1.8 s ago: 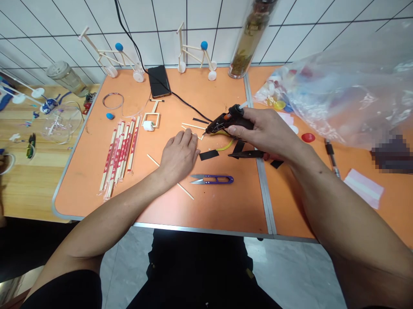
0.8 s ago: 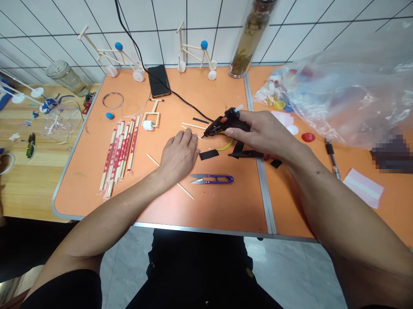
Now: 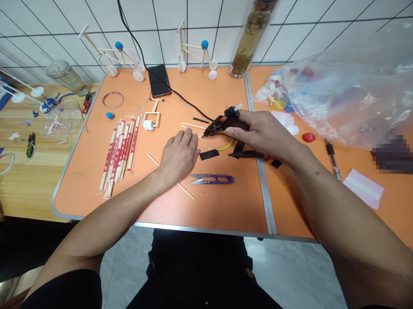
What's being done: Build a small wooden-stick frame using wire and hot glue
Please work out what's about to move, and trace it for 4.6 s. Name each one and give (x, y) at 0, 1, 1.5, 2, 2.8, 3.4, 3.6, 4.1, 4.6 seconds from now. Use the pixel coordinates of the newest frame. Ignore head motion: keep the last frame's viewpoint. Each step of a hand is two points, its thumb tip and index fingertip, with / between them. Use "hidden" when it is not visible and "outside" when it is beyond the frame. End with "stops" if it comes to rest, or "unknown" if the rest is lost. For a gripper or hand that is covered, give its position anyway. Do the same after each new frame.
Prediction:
black hot glue gun: (226, 122) (226, 122) (225, 122) (226, 121) (238, 106) (249, 102) (248, 102) (248, 105) (247, 106)
right hand: (223, 130)/(223, 129) (223, 130)/(222, 129) (223, 131)/(222, 129) (225, 130)/(224, 128) (230, 114)/(237, 116) (243, 109)/(256, 102) (245, 112)/(255, 103) (246, 115)/(254, 108) (242, 116)/(249, 108)

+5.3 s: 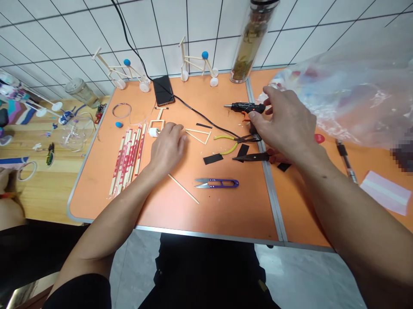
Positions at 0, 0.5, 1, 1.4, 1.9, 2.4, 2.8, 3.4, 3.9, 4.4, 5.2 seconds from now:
right hand: (248, 114)/(253, 99) (226, 134)/(215, 125) (224, 143)/(209, 139) (223, 145)/(210, 144) stops

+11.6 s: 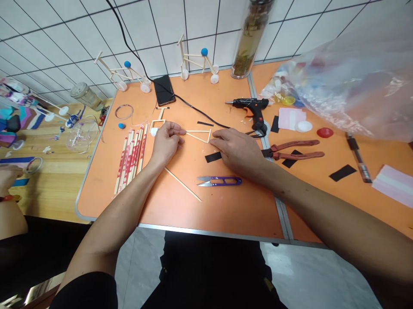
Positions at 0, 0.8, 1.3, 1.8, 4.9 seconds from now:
right hand: (222, 144)/(210, 146) (222, 144)/(211, 146) (223, 145)/(211, 146) (226, 141)/(213, 142) (267, 120)/(253, 116)

